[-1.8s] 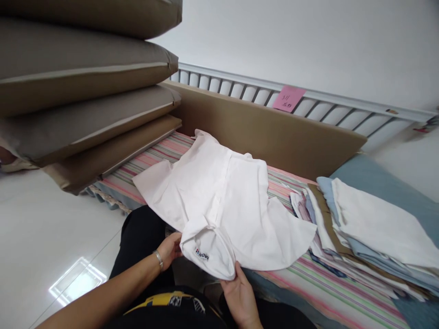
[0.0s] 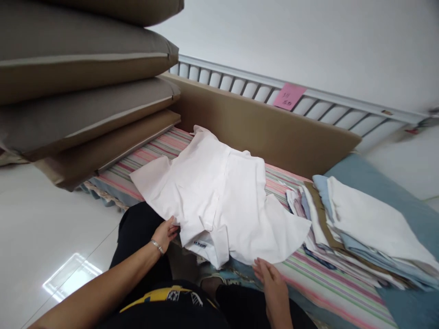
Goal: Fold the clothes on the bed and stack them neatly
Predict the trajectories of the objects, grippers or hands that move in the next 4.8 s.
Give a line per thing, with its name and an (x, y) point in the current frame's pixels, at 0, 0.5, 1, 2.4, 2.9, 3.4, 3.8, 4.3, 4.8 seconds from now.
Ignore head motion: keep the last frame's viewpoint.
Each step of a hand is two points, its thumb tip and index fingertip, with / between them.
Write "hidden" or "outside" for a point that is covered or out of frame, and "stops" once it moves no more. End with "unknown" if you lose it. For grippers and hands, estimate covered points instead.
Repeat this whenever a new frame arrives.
white short-sleeved collared shirt: (221, 192) (222, 192) (222, 195) (224, 195) (228, 196) (229, 196) (225, 191) (210, 184) (207, 189)
left hand: (174, 218)/(175, 221) (169, 216)/(165, 222) (164, 215)/(161, 218) (218, 220)/(222, 208) (220, 221)/(224, 210) (233, 227)/(235, 214) (231, 228)/(234, 213) unknown

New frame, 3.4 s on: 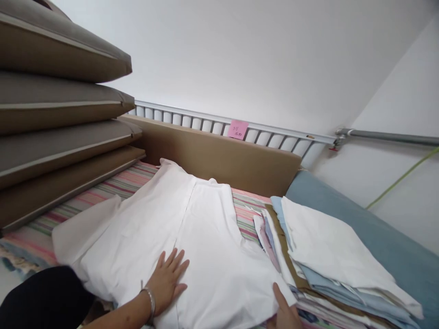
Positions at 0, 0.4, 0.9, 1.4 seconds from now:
white short-sleeved collared shirt: (184, 238) (175, 233) (154, 227) (154, 234)
right hand: (271, 307)/(273, 286) (212, 232)/(218, 222) (149, 265)/(151, 252) outside/(198, 310)

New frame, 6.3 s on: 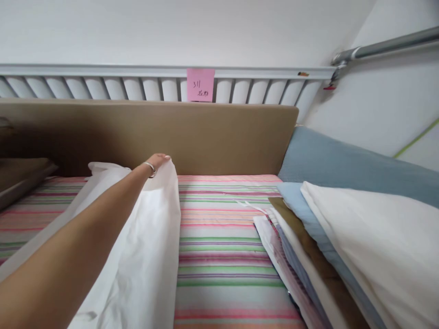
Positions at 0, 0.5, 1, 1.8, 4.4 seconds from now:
white short-sleeved collared shirt: (130, 265) (137, 252) outside outside (126, 289)
left hand: (171, 158)/(170, 162) (180, 158)/(176, 154) (66, 303)/(91, 274) unknown

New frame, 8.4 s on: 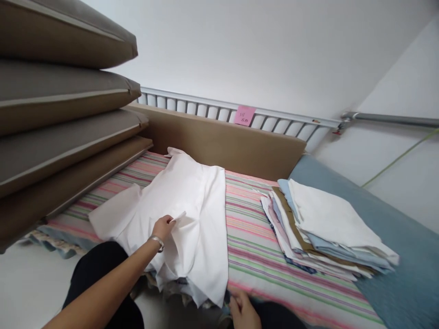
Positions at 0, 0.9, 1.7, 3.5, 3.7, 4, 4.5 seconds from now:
white short-sleeved collared shirt: (180, 212) (183, 209) (188, 209) (178, 216) (170, 214) (173, 215) (161, 205)
left hand: (175, 220)/(174, 224) (216, 211)/(214, 206) (198, 195)/(196, 195) (121, 207)/(118, 197) (113, 206)/(107, 201) (109, 206)/(106, 205) (130, 191)/(136, 192)
right hand: (229, 292)/(227, 291) (211, 246)/(210, 238) (216, 244)/(220, 231) unknown

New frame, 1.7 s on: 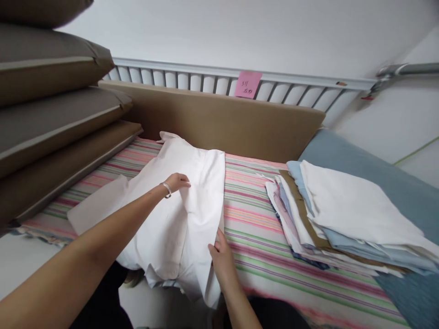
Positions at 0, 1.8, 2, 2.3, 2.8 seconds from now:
white short-sleeved collared shirt: (177, 203) (168, 210) (157, 209) (162, 210) (147, 200)
left hand: (189, 186)/(188, 185) (102, 204)/(98, 193) (95, 203)/(89, 198) (91, 203)/(90, 201) (104, 187)/(115, 188)

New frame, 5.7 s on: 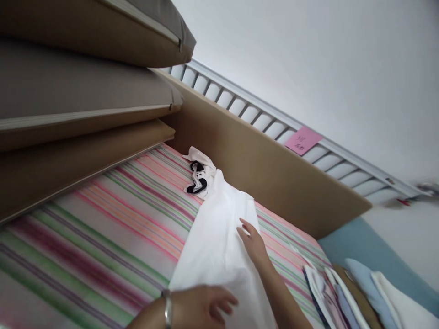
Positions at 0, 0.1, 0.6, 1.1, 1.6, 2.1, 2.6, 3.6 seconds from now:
white short-sleeved collared shirt: (221, 270) (222, 276) (226, 293) (229, 321) (238, 325) outside outside (225, 322)
left hand: outside/(238, 306) (222, 306)/(223, 285) outside outside outside outside outside outside
right hand: (240, 227)/(240, 219) (256, 260)/(254, 251) outside outside outside outside outside (253, 274)/(247, 259)

